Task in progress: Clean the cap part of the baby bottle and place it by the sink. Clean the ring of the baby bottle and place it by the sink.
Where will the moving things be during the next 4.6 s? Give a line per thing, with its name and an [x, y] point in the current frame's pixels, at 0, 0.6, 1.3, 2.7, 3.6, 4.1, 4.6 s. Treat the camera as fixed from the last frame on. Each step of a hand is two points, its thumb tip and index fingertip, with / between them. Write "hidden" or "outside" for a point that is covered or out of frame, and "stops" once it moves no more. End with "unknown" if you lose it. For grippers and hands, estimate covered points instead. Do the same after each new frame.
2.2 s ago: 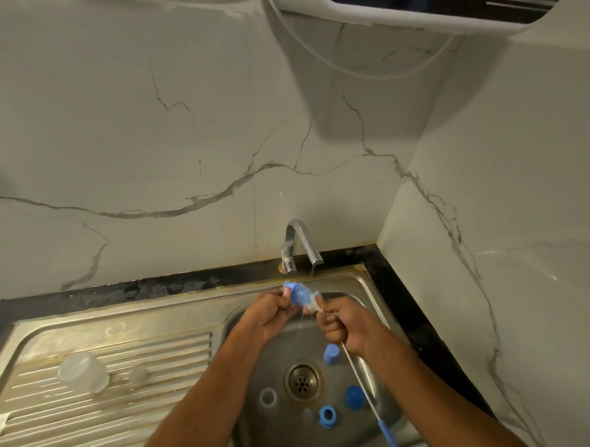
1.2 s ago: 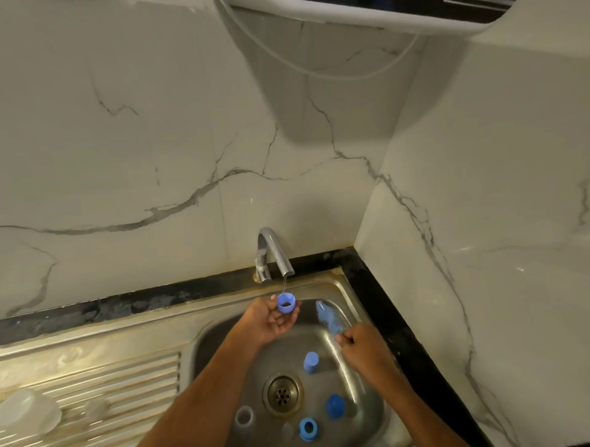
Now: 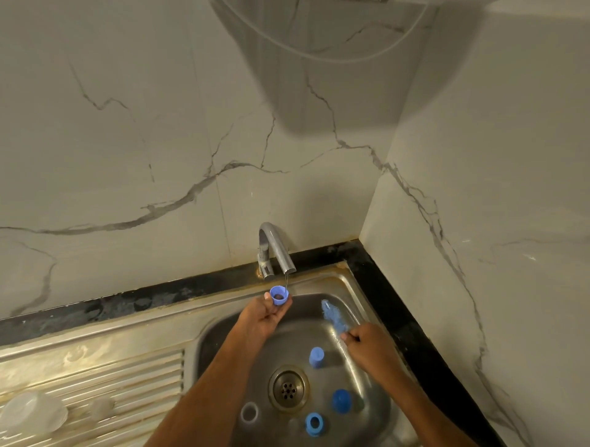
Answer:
blue bottle brush: [340, 325] [343, 328] [340, 328] [304, 343] [230, 374] [233, 372] [304, 356]
periwinkle blue bottle ring: [278, 295] [290, 292] [289, 289] [258, 314] [150, 389] [145, 391] [141, 394]
left hand: [277, 301]/[277, 298] [288, 289]/[289, 288] [284, 290]/[288, 289] [266, 314]/[258, 308] [143, 396]/[146, 391] [148, 391]/[148, 374] [228, 356]/[230, 341]
right hand: [342, 331]/[350, 350] [345, 335]/[352, 354] [342, 336]/[350, 353] [307, 354]/[318, 372] [238, 381]/[253, 398] [238, 381]/[253, 398] [307, 364]/[316, 385]

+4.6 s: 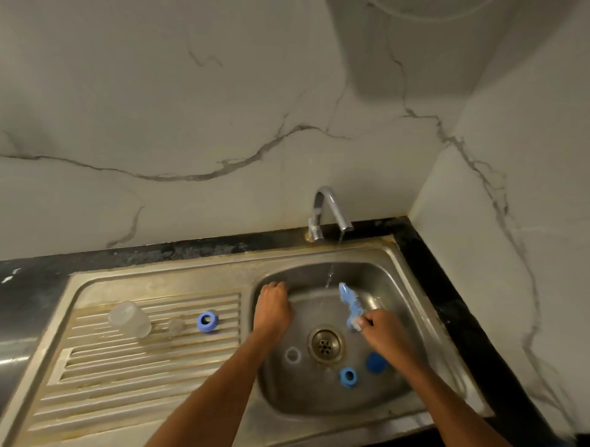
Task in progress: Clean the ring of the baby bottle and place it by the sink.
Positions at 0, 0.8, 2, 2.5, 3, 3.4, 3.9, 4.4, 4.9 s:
blue bottle brush: [356, 310] [407, 305] [389, 290] [350, 290] [338, 282] [331, 291] [343, 281] [336, 289] [341, 283]
periwinkle blue bottle cap: [352, 323] [365, 320] [340, 284] [326, 286] [319, 283] stops
left hand: [286, 301]/[288, 289] [363, 325]/[363, 310] [336, 281]/[336, 275] [323, 270]/[334, 275] [313, 268]/[323, 272] [324, 270]/[335, 282] [318, 267]/[328, 276] [317, 261]/[331, 269] [315, 264]/[334, 270]
right hand: [359, 317]/[366, 337] [406, 313]/[412, 324] [389, 300]/[395, 311] [357, 299]/[351, 300] [348, 296]/[346, 306] [337, 299]/[336, 308] [344, 296]/[344, 305] stops

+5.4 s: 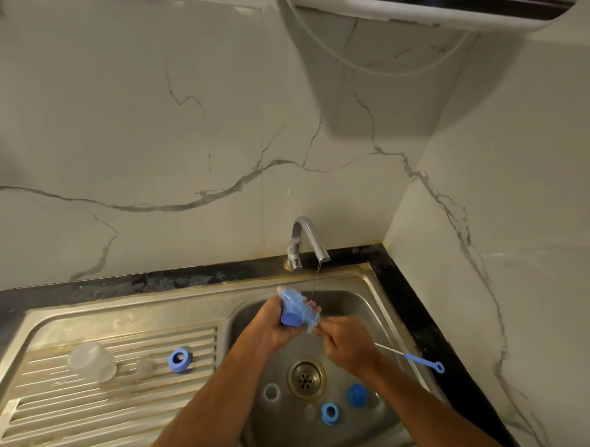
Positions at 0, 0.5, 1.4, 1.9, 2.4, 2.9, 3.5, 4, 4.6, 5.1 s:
blue bottle brush: [310, 317] [322, 318] [320, 309] [323, 305] [321, 309] [327, 306] [303, 324] [302, 314] [304, 318] [305, 312]
periwinkle blue bottle cap: [291, 312] [299, 318] [299, 310] [307, 314] [298, 303] [289, 297] [296, 300] [293, 292] stops
left hand: [287, 292]/[305, 302] [297, 299]/[309, 309] [294, 295]/[306, 301] [311, 315]/[316, 309] [303, 310]/[304, 300] [289, 292]/[292, 290] [297, 286]/[302, 288] [288, 279]/[293, 276] [292, 278]/[301, 287] [295, 278]/[301, 282]
right hand: [314, 327]/[316, 336] [326, 328]/[328, 335] [320, 326]/[321, 334] [326, 311]/[329, 325] [322, 321]/[324, 328] [327, 319]/[328, 334] [305, 332]/[313, 345] [306, 315]/[302, 328] [301, 325]/[312, 340] [308, 313]/[307, 328]

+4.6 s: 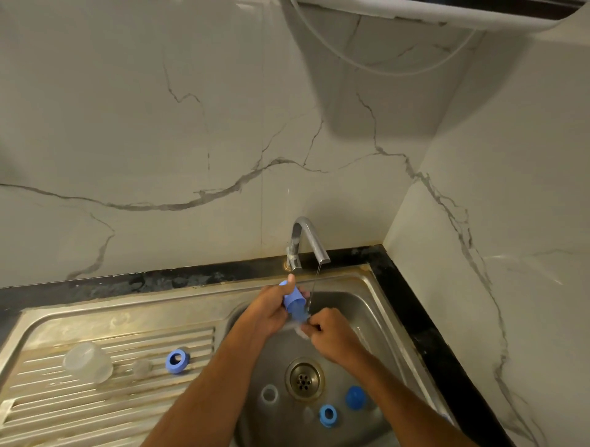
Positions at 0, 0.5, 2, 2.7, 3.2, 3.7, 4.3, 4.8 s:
blue bottle brush: [303, 320] [304, 314] [303, 319] [306, 321] [305, 311] [310, 307] [362, 319] [361, 316]
periwinkle blue bottle cap: [293, 299] [294, 295] [294, 294] [289, 299] [289, 289] [288, 286] [311, 287] [322, 295]
left hand: [291, 280]/[300, 289] [294, 279]/[300, 283] [299, 276]/[303, 283] [294, 279]/[292, 289] [300, 274]/[299, 278] [294, 266]/[297, 273] [313, 293]/[314, 289] [319, 298]/[320, 292]
right hand: [300, 328]/[311, 342] [307, 315]/[305, 330] [304, 323]/[310, 341] [309, 324]/[316, 341] [307, 314]/[300, 325] [316, 310]/[305, 324] [367, 324]/[356, 337] [366, 322]/[358, 335]

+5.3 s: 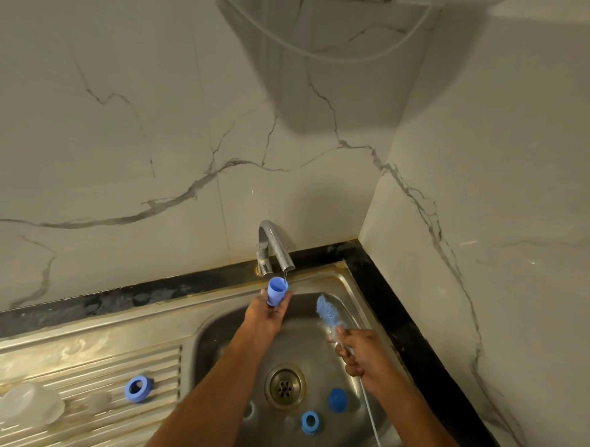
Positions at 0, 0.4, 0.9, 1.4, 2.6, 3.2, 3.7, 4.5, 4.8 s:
blue bottle brush: [333, 323] [334, 323] [331, 325] [331, 323] [331, 327] [331, 330] [331, 332] [332, 333] [324, 335]
periwinkle blue bottle cap: [277, 290] [282, 288] [291, 298] [286, 283] [280, 286] [291, 294] [289, 294] [286, 293] [278, 304]
left hand: [273, 291]/[279, 293] [278, 279]/[286, 288] [294, 304]/[288, 291] [295, 296]/[288, 283] [292, 296]/[282, 286] [296, 301]/[287, 291] [293, 301]/[285, 291] [297, 302]/[285, 287] [292, 314]/[279, 299]

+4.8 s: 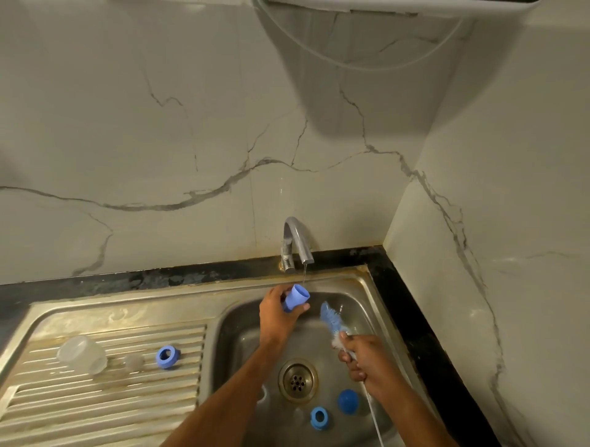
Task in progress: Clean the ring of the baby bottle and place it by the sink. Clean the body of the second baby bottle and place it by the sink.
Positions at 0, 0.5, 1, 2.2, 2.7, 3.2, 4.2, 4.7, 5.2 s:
blue bottle brush: [336, 329] [308, 336] [260, 344] [257, 355] [293, 349] [312, 354] [347, 327] [319, 303] [311, 302]
periwinkle blue bottle cap: [296, 297] [261, 316] [196, 338] [189, 340] [184, 349] stops
small clear baby bottle body: [262, 394] [262, 394] [262, 394] [262, 394] [262, 394] [275, 362] [302, 296] [280, 303] [272, 296]
left hand: [308, 307]/[296, 291] [272, 320]/[258, 303] [199, 344]/[191, 329] [193, 342]/[182, 320] [234, 345]/[232, 327] [267, 388]/[259, 364] [306, 302]/[295, 291] [277, 302]/[281, 305] [278, 286]/[278, 292]
right hand: [341, 332]/[335, 344] [312, 342]/[307, 351] [262, 351]/[260, 364] [260, 360]/[255, 370] [294, 356]/[290, 366] [314, 359]/[310, 368] [348, 333]/[344, 344] [322, 309]/[317, 316] [314, 309]/[310, 322]

